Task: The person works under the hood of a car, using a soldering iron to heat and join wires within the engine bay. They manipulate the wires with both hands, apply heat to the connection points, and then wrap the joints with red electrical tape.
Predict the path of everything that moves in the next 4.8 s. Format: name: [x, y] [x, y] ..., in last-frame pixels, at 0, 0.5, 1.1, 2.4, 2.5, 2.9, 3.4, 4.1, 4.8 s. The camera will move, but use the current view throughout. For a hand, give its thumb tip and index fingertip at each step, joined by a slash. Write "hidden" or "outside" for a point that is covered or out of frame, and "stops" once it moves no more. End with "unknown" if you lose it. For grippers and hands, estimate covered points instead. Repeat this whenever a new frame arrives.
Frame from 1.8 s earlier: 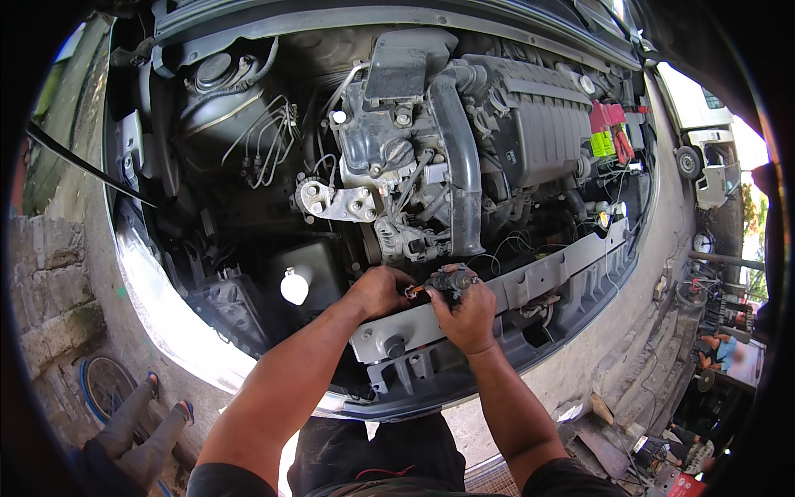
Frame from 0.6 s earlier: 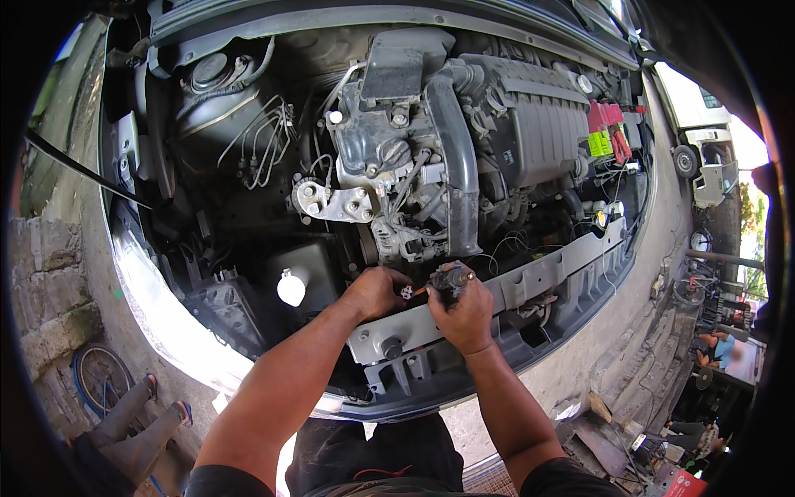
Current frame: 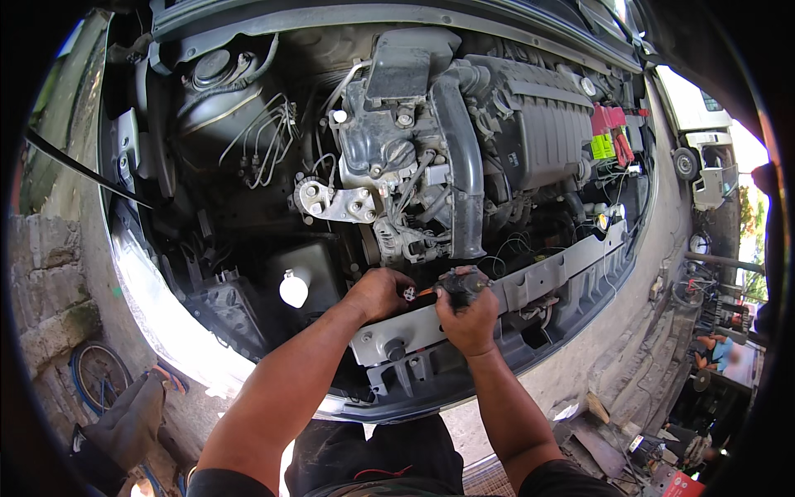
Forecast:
black probe tool with orange tip (test light / soldering iron): [456, 286] [449, 282] [463, 291] [466, 295] [466, 295] [474, 296] [503, 334] [480, 312] [480, 312]
red and white wire connector with wires: [409, 293] [410, 296] [398, 294] [363, 277] hidden hidden hidden hidden hidden
left hand: [407, 307]/[412, 287] [408, 307]/[414, 290] [400, 307]/[397, 286] [364, 263]/[352, 280] [365, 265]/[351, 276] [367, 273]/[355, 275] [354, 303]/[354, 292] [339, 260]/[339, 259] [337, 235]/[346, 244]
right hand: [442, 289]/[454, 274] [436, 288]/[451, 269] [441, 293]/[461, 277] [442, 300]/[464, 283] [444, 300]/[466, 285] [447, 305]/[474, 286] [475, 334]/[507, 318] [543, 468]/[549, 454] [402, 491]/[397, 489]

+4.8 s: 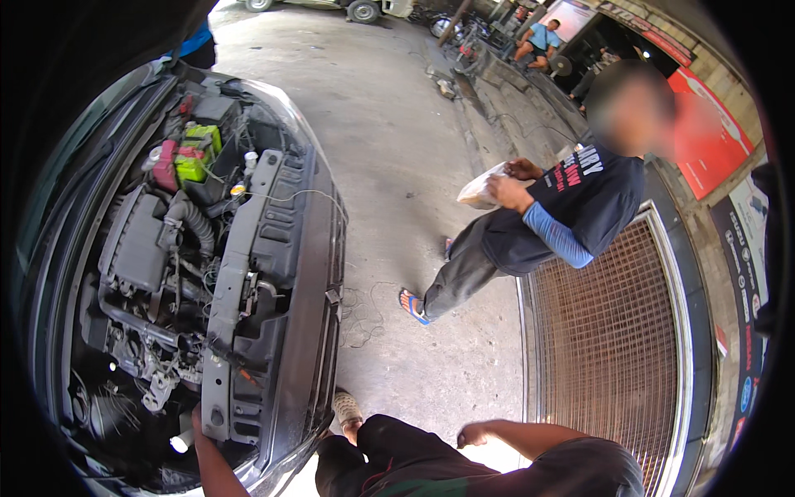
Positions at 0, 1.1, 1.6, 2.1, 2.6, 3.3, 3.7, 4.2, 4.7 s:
red and white wire connector with wires: hidden hidden [223, 401] [212, 393] [229, 387] [230, 374] stops
left hand: [200, 398]/[211, 395] [217, 411]/[213, 407] [230, 405]/[223, 396] [229, 397]/[221, 391] [236, 395]/[225, 392] [250, 394]/[248, 384] [246, 391]/[246, 386] [246, 400]/[247, 387] [243, 406]/[244, 386]
right hand: [455, 447]/[454, 449] [420, 434]/[415, 428] [417, 421]/[418, 418] [206, 395]/[203, 388] [230, 396]/[234, 386] [221, 384]/[230, 378] [226, 374]/[231, 363] stops

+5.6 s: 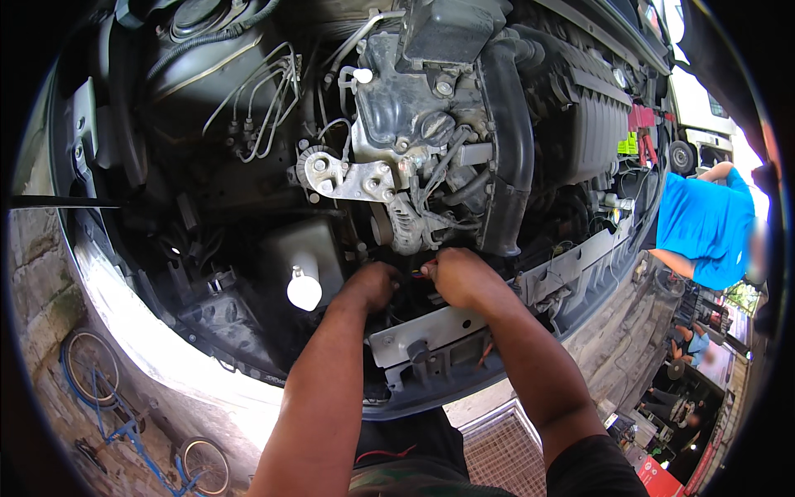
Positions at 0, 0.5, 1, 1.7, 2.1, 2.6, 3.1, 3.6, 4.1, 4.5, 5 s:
red and white wire connector with wires: [426, 268] [426, 271] [428, 269] [374, 253] [369, 254] [371, 259] hidden hidden hidden hidden [378, 255]
left hand: [394, 288]/[401, 279] [392, 293]/[401, 280] [405, 294]/[400, 285] [388, 278]/[380, 279] [383, 278]/[387, 279] [387, 277]/[377, 270] [367, 293]/[364, 279] [357, 310]/[365, 294] [359, 280]/[352, 265] [379, 263]/[357, 263] [386, 265]/[378, 256]
right hand: [424, 266]/[438, 278] [422, 266]/[439, 277] [423, 272]/[434, 277] [423, 280]/[426, 284] [411, 296]/[417, 291] [409, 306]/[413, 290] [411, 305]/[423, 296] [414, 296]/[402, 290] [395, 298]/[384, 288] [390, 297]/[399, 288] [401, 293]/[398, 282]

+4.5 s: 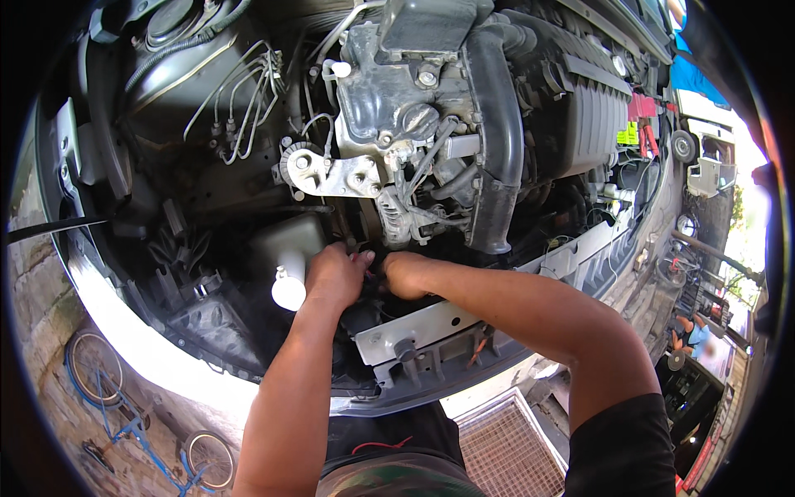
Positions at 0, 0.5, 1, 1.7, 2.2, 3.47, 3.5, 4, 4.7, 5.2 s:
red and white wire connector with wires: hidden [369, 249] [397, 258] [365, 244] [361, 239] [364, 243] [363, 242] [363, 244] [362, 243] [381, 256]
left hand: [369, 258]/[347, 258] [377, 259]/[370, 250] [386, 273]/[387, 263] [380, 260]/[364, 263] [375, 249]/[366, 263] [376, 258]/[364, 259] [375, 258]/[364, 259] [369, 264]/[361, 251] [363, 267]/[360, 252] [383, 282]/[374, 262]
right hand: [382, 291]/[391, 282] [392, 287]/[390, 276] [391, 286]/[405, 273] [389, 282]/[398, 269] [394, 270]/[401, 267] [400, 283]/[412, 277] [399, 284]/[410, 279] [398, 271]/[398, 266] [395, 271]/[398, 267] [391, 265]/[394, 263]

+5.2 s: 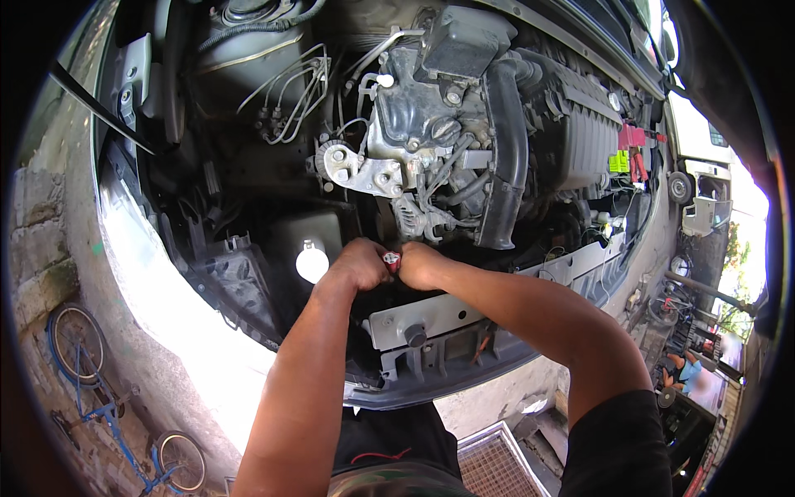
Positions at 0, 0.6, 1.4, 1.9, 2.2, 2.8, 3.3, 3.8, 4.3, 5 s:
red and white wire connector with wires: [391, 260] [402, 259] [381, 245] [383, 244] [376, 255] [387, 275] [380, 251] [374, 238] [372, 240] [397, 276]
left hand: [392, 282]/[384, 265] [391, 286]/[391, 266] [386, 277]/[378, 270] [398, 268]/[382, 268] [379, 273]/[370, 259] [380, 276]/[375, 268] [382, 275]/[372, 266] [395, 269]/[384, 267] [387, 266]/[372, 269] [396, 293]/[395, 274]
right hand: [400, 269]/[402, 269] [399, 276]/[403, 267] [386, 262]/[397, 258] [399, 272]/[402, 268] [404, 269]/[401, 268] [386, 263]/[389, 265] [376, 262]/[383, 260] [397, 251]/[403, 245] [408, 270]/[406, 265] [393, 250]/[408, 249]

